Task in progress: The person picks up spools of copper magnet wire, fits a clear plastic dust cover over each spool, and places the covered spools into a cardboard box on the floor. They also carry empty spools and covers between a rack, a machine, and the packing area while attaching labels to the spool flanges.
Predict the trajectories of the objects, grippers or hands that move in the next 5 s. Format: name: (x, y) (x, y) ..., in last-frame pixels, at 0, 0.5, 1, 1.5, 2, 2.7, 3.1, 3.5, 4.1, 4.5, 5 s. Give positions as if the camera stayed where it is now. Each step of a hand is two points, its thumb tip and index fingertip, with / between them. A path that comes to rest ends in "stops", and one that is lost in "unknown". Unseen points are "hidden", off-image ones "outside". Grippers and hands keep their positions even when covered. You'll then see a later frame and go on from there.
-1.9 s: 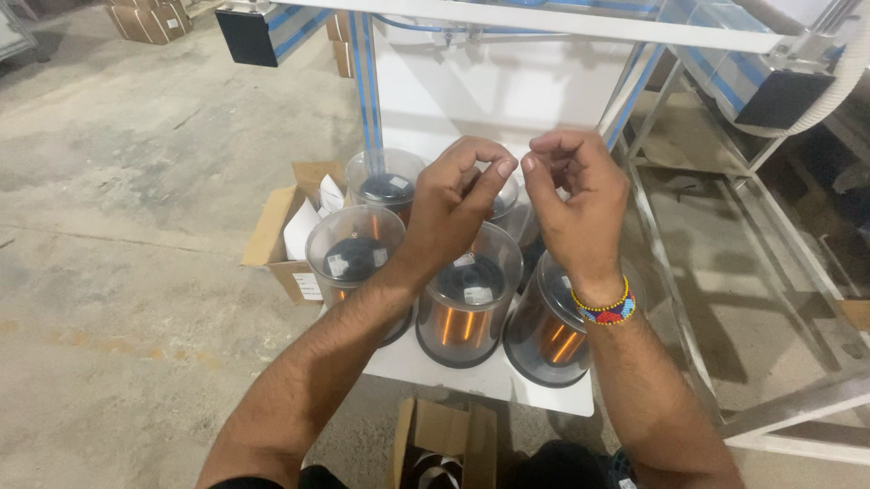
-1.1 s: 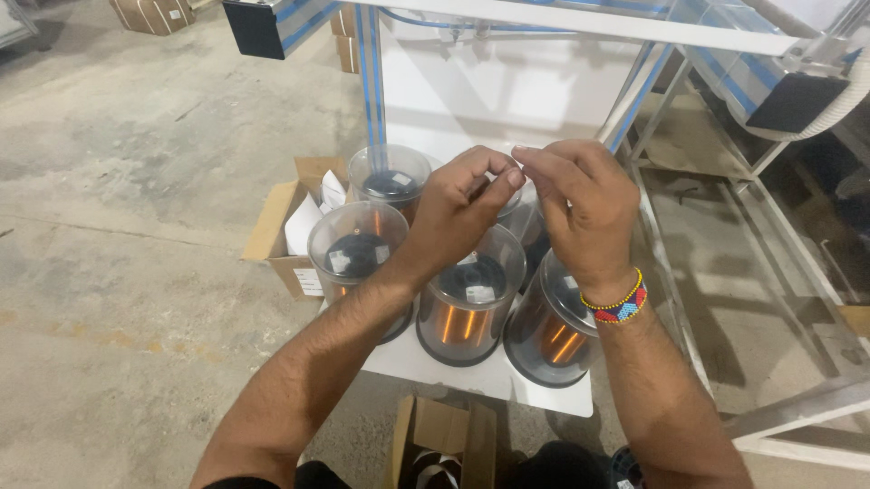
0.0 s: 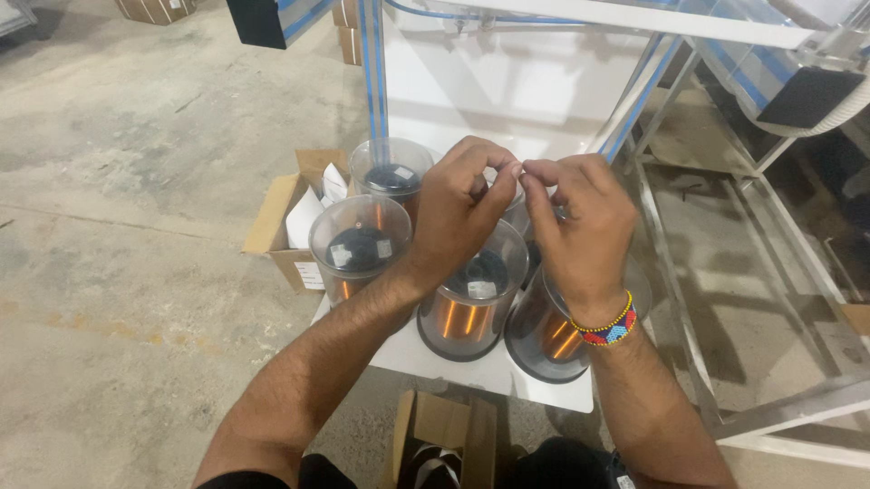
open cardboard box: (446, 441) (446, 441) (446, 441) (446, 441) (446, 441) (446, 441) (446, 441) (459, 475) outside outside outside
left hand: (516, 169)/(514, 167) (484, 142)/(488, 135) (492, 171)/(494, 158) (485, 319)/(488, 311) (469, 287)/(469, 282) (400, 383)/(407, 377) (406, 420)/(385, 391) outside/(420, 452) (395, 485)/(385, 486) outside outside
right hand: (527, 180)/(532, 163) (580, 212)/(577, 207) (520, 271)/(518, 264) (511, 331)/(502, 321) (438, 417)/(425, 392) (474, 477)/(473, 440) (481, 475)/(473, 443) (497, 445)/(496, 416) (579, 446)/(591, 426) (435, 477)/(427, 462) outside

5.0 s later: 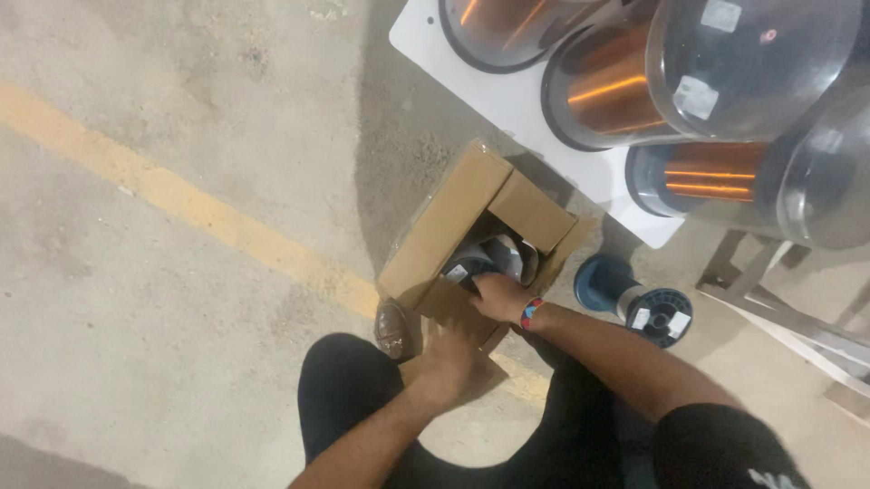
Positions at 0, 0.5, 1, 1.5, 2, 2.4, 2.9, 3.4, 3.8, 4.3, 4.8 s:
open cardboard box: (478, 251) (479, 260) (499, 230) stops
left hand: (479, 359)/(466, 338) (502, 352)/(489, 336) (662, 456)/(631, 445) (857, 468)/(810, 444) outside outside outside outside outside outside outside
right hand: (472, 298)/(476, 287) (581, 367)/(581, 353) (817, 465)/(803, 451) outside outside outside outside outside outside outside outside

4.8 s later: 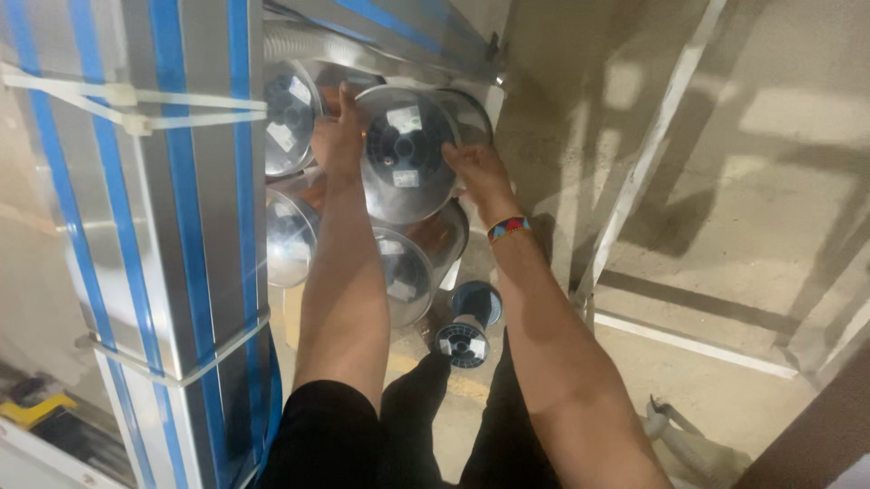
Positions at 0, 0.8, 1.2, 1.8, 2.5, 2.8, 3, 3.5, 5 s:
clear plastic cylinder cover: (419, 147) (457, 228) (458, 274) (468, 476) outside outside outside (394, 473) (396, 427)
clear round plastic lid: (398, 153) (454, 269) (501, 346) outside outside outside outside outside outside
empty dark blue spool: (411, 143) (411, 143) (411, 143) (411, 143) (411, 143) (411, 143) (411, 143) (411, 143) (543, 294)
left hand: (353, 68)/(343, 117) (429, 204)/(367, 196) (497, 334)/(412, 290) outside/(410, 476) outside outside outside outside (367, 476)/(372, 487)
right hand: (431, 134)/(449, 139) (545, 271)/(555, 265) (587, 348)/(575, 299) outside (466, 446)/(482, 430) (456, 444)/(473, 448) (468, 441)/(471, 441) (481, 393)/(488, 393) (545, 316)/(554, 300)

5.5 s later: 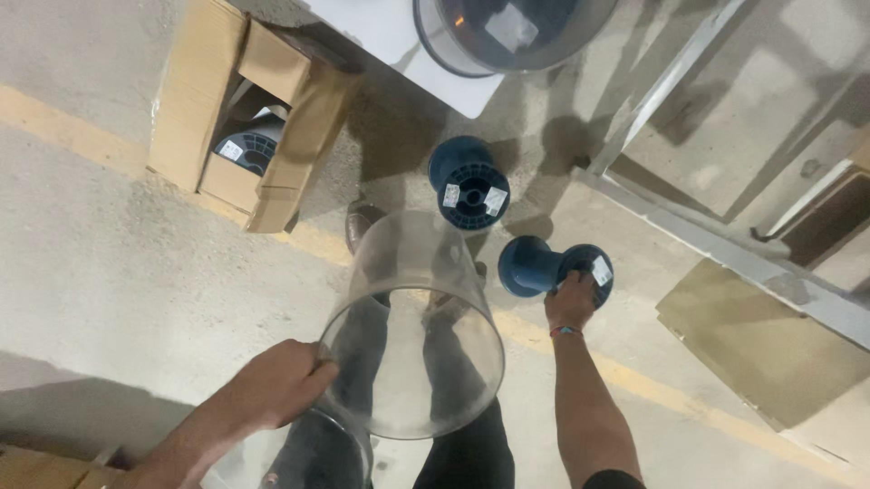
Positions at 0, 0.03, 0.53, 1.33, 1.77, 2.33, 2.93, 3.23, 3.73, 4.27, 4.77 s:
clear plastic cylinder cover: (412, 323) (420, 326) (519, 308) (504, 286) (536, 344) (707, 88) outside outside outside outside outside
clear round plastic lid: (310, 451) (319, 452) (421, 417) (422, 389) (444, 440) (362, 383) (421, 277) (430, 264) (434, 284) (488, 247) (576, 341)
empty dark blue spool: (557, 270) (561, 274) (568, 288) (575, 298) stops
left hand: (334, 365)/(314, 381) (344, 365)/(323, 382) (442, 334)/(424, 350) (444, 328)/(425, 326) (481, 404)/(449, 393) (337, 308)/(327, 333) (412, 252)/(365, 245) (413, 240)/(381, 223) (407, 254)/(373, 254) (482, 185)/(470, 190) outside
right hand: (550, 284)/(572, 269) (551, 286)/(574, 272) (543, 299)/(557, 290) (557, 373)/(555, 332) (565, 390)/(572, 363) (671, 181)/(689, 162) outside outside outside (539, 235)/(515, 223) (585, 369)/(590, 361)

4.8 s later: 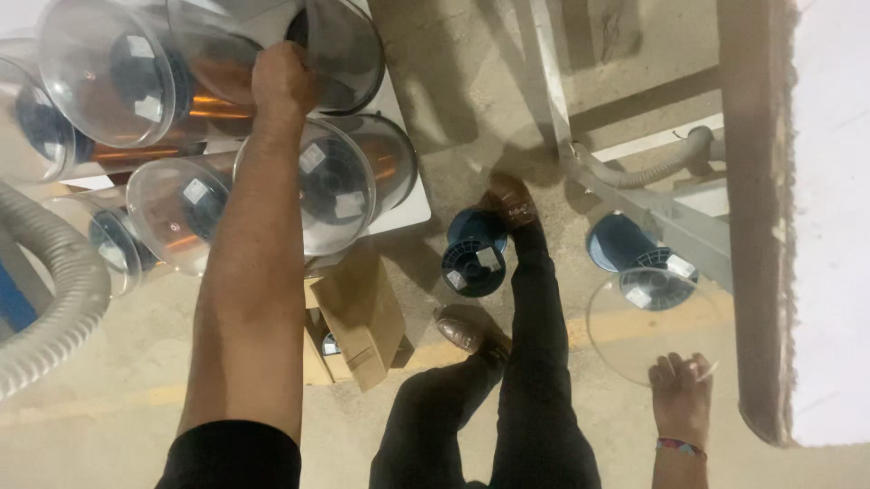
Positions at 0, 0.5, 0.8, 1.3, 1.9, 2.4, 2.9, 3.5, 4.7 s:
open cardboard box: (351, 323) (351, 323) (351, 323) (351, 323) (351, 323) (321, 333) (322, 337) (340, 339) (355, 364)
clear plastic cylinder cover: (285, 48) (306, 79) (319, 89) hidden hidden hidden hidden hidden hidden
clear round plastic lid: (655, 326) (659, 280) (555, 276) (495, 267) (592, 265) (574, 277) (574, 277) (574, 277) (674, 277)
empty dark blue spool: (474, 255) (474, 255) (474, 255) (496, 263) (589, 265) (601, 253) stops
paper-wrapped copper wire spool: (330, 344) (330, 344) (330, 344) (330, 344) (330, 344) (330, 344) (336, 358) stops
left hand: (322, 52)/(304, 34) (359, 114)/(359, 81) (456, 281)/(446, 269) (480, 287)/(453, 264) (476, 355)/(476, 347) (356, 363)/(344, 340) (363, 409)/(360, 402) (364, 385)/(360, 389) (538, 286)/(537, 279)
right hand: (693, 348)/(692, 337) (686, 307)/(680, 299) (587, 304)/(588, 287) (516, 265)/(524, 252) (599, 305)/(617, 288) (412, 355)/(410, 334) (335, 366)/(329, 346) (458, 332)/(464, 318) (718, 310)/(714, 297)

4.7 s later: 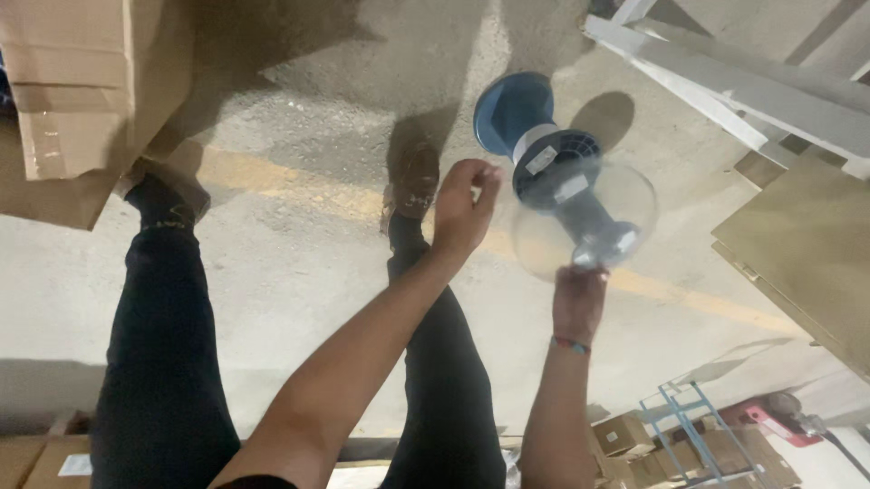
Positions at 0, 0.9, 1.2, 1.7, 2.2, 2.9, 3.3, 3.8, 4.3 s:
open cardboard box: (84, 95) (84, 95) (84, 95) (74, 8) outside outside outside outside outside
clear round plastic lid: (585, 221) (603, 226) (617, 217) stops
empty dark blue spool: (538, 144) (353, 62) (325, 60) stops
paper-wrapped copper wire spool: outside outside outside outside (69, 43) (176, 219) (410, 257) (421, 150) (387, 140)
left hand: (521, 160)/(505, 148) (341, 86)/(314, 61) (300, 106)/(254, 69) (199, 193)/(194, 165) outside outside outside (87, 100)/outside outside
right hand: (601, 267)/(602, 254) (589, 242)/(578, 221) (585, 244)/(569, 235) (57, 124)/(22, 82) (22, 63)/(63, 45) (243, 368)/(267, 278) (439, 339)/(452, 330) (438, 197)/(440, 199) (405, 179)/(407, 176)

